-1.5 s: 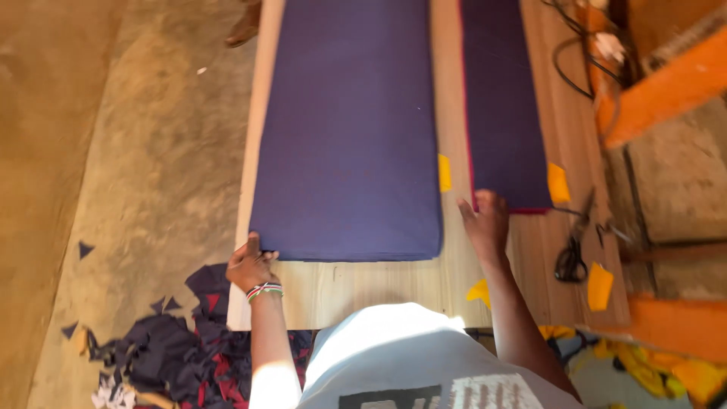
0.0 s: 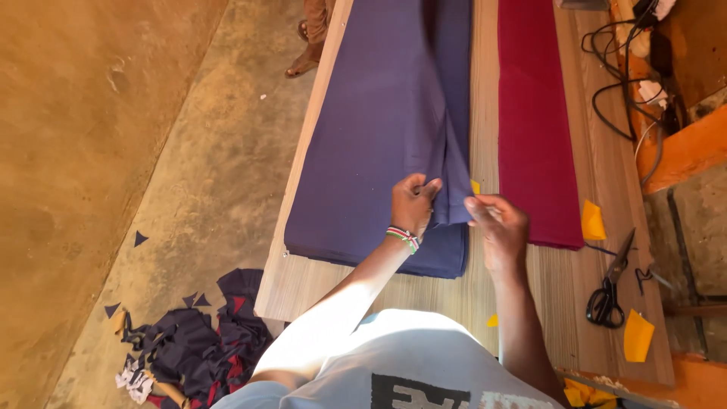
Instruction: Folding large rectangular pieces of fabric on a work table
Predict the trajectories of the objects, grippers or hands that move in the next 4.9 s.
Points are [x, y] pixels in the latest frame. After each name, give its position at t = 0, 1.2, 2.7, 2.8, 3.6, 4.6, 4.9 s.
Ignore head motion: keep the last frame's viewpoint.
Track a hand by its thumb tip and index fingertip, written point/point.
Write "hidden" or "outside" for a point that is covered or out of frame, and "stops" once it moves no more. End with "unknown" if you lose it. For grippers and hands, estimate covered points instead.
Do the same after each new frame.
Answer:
navy fabric panel: [437, 102] [421, 74] [383, 135] [383, 136] [391, 131] stops
crimson fabric panel: [536, 119] [536, 119] [536, 119] [536, 119] [536, 119] [544, 118] [459, 108]
left hand: [438, 185]/[433, 185] [356, 153]/[360, 150] [297, 223]/[303, 232] [296, 224]/[301, 235] [294, 235]/[290, 241] [285, 230]/[281, 230] [425, 206]/[418, 187]
right hand: [468, 201]/[473, 199] [518, 168]/[513, 168] [481, 251]/[485, 255] [477, 254]/[482, 258] [483, 251]/[483, 253] [524, 209]/[532, 211] [452, 210]/[464, 208]

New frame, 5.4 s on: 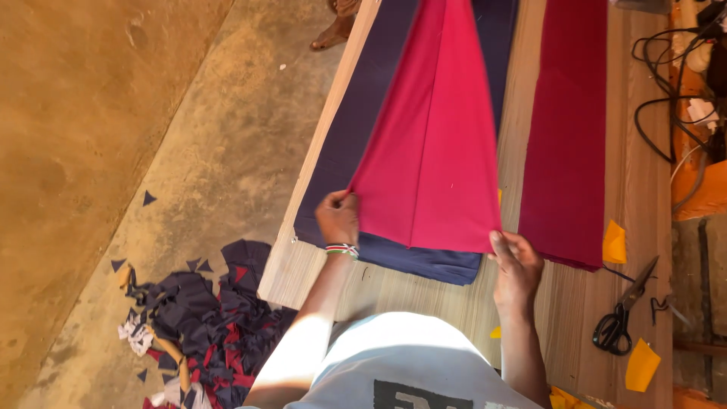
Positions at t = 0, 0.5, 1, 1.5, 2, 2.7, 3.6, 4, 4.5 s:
crimson fabric panel: [437, 125] [408, 133] [392, 139] [392, 142] [410, 119] stops
crimson fabric panel: [568, 131] [568, 131] [568, 131] [568, 131] [566, 120] [546, 129] [495, 62] [480, 81] [440, 118]
left hand: [354, 196]/[353, 194] [314, 215]/[322, 221] [305, 215]/[313, 223] [303, 216]/[306, 228] [299, 225]/[299, 225] [384, 199]/[386, 192] [492, 170]/[488, 175] [442, 156]/[445, 157] [329, 188]/[334, 193]
right hand: [493, 234]/[498, 233] [479, 264]/[484, 262] [470, 262]/[476, 268] [478, 257]/[481, 266] [537, 237]/[543, 238] [518, 218]/[530, 220] [459, 216]/[459, 215] [534, 159]/[521, 157] [519, 235]/[518, 240]

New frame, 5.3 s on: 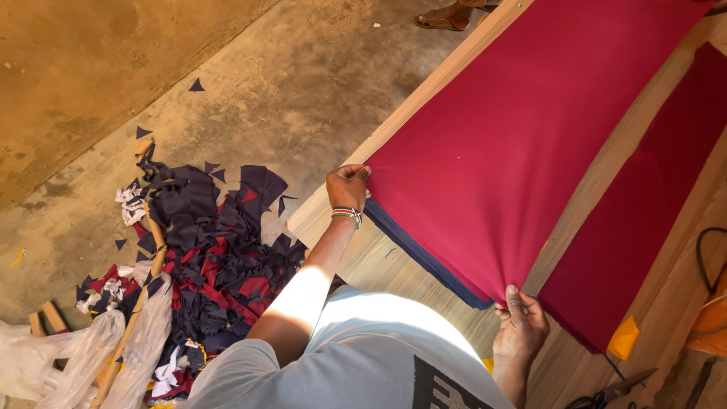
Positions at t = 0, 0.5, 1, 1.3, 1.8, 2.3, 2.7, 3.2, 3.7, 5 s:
crimson fabric panel: [534, 136] [518, 140] [612, 131] [612, 131] [612, 131] [612, 131] [612, 131] hidden hidden hidden
crimson fabric panel: [647, 199] [647, 199] [647, 199] [657, 215] [662, 227] [637, 169] [589, 145] [544, 140] [541, 151] [657, 146]
left hand: [367, 165]/[369, 169] [362, 168]/[362, 175] [351, 174]/[347, 175] [348, 175]/[344, 176] [343, 176]/[342, 177] [488, 225]/[493, 214] [452, 189]/[445, 186] [370, 169]/[370, 169] [360, 165]/[357, 177] [340, 176]/[339, 175]
right hand: [512, 289]/[515, 294] [494, 289]/[498, 290] [536, 287]/[558, 293] [546, 296]/[546, 298] [551, 291]/[559, 296] [497, 247]/[513, 255] [497, 238]/[504, 247] [492, 295]/[491, 294] [482, 292]/[482, 306] [541, 293]/[544, 297]

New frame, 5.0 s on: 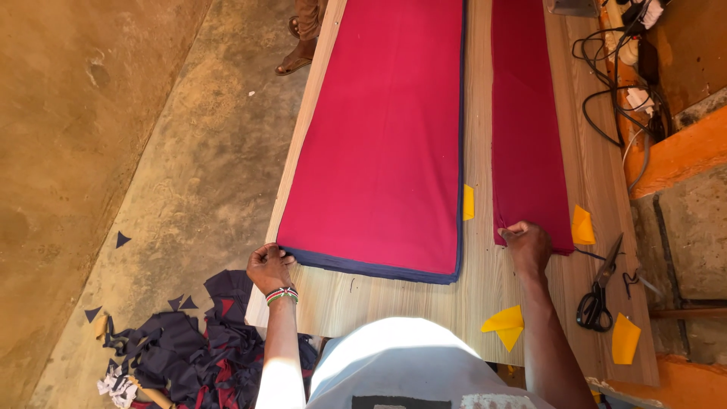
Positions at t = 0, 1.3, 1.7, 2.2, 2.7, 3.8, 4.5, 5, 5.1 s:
crimson fabric panel: [526, 119] [472, 93] [436, 45] [407, 104] [380, 120] [379, 135] [389, 159] stops
crimson fabric panel: hidden [519, 115] [519, 115] [519, 115] [519, 115] [519, 115] [519, 115] [520, 148] [519, 163]
left hand: [274, 247]/[273, 247] [472, 179]/[450, 160] [459, 142]/[458, 145] [320, 197]/[317, 205] [302, 219]/[300, 220] [288, 227]/[288, 234] [286, 234]/[284, 236] [296, 284]/[294, 280] [300, 283]/[299, 278]
right hand: [499, 233]/[504, 234] [465, 203]/[485, 203] [480, 144]/[461, 150] [496, 217]/[497, 218] [478, 239]/[483, 243] [456, 252]/[462, 259] [499, 230]/[507, 225] [508, 223]/[505, 220] [506, 223]/[504, 220]

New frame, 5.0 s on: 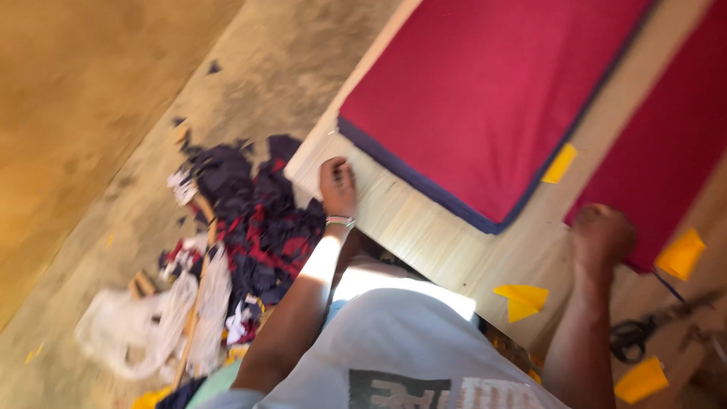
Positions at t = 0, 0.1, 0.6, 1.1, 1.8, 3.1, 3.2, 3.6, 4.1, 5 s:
crimson fabric panel: [676, 131] [659, 149] [691, 29] outside [535, 49] [513, 59] stops
crimson fabric panel: hidden hidden outside outside outside outside outside outside [667, 20] outside
left hand: [344, 164]/[344, 160] [348, 164]/[349, 160] [350, 164]/[351, 159] [518, 107]/[506, 95] [360, 119]/[361, 120] [344, 112]/[340, 117] [344, 114]/[339, 118] [334, 128]/[334, 126] [557, 115]/[562, 109] [556, 45]/[567, 50]
right hand: [592, 213]/[591, 209] [591, 212]/[590, 209] [609, 198]/[615, 199] [499, 139]/[509, 136] [516, 207]/[515, 210] [560, 196]/[584, 204] [570, 203]/[596, 208] [594, 212]/[602, 210] [570, 162]/[580, 162] [645, 94]/[627, 90]

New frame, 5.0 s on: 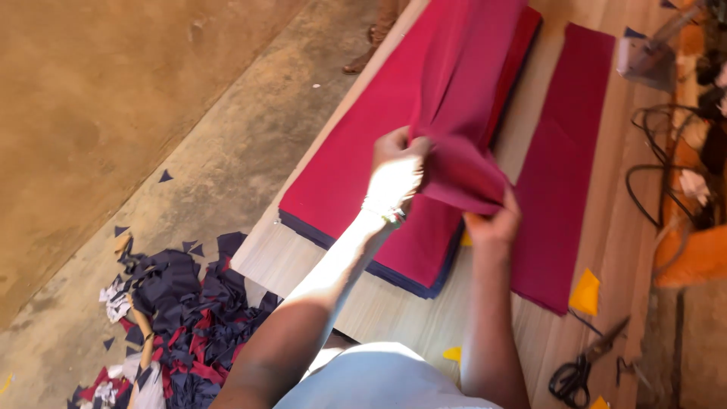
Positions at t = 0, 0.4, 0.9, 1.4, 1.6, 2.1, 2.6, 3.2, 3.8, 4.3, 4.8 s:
crimson fabric panel: [466, 97] [442, 132] [415, 130] [398, 134] [398, 136] [400, 141] [415, 145] [407, 154] [407, 154] [407, 154] hidden
crimson fabric panel: [565, 165] [565, 165] [565, 165] [565, 165] [565, 165] [565, 165] [565, 165] [560, 172] [535, 151] [429, 142] [427, 132]
left hand: [427, 148]/[436, 151] [330, 193]/[336, 195] [310, 192]/[312, 198] [292, 192]/[294, 194] [294, 194]/[296, 196] [291, 194]/[293, 197] [292, 199]/[292, 201] [275, 210]/[274, 211] [415, 208]/[414, 205] [373, 192]/[372, 186] [321, 191]/[310, 195]
right hand: [505, 176]/[493, 174] [495, 248]/[495, 250] [481, 246]/[489, 251] [451, 259]/[457, 262] [443, 259]/[450, 264] [438, 261]/[444, 272] [434, 263]/[441, 274] [509, 265]/[511, 264] [502, 232]/[513, 235] [441, 214]/[445, 217] [451, 270]/[453, 270]

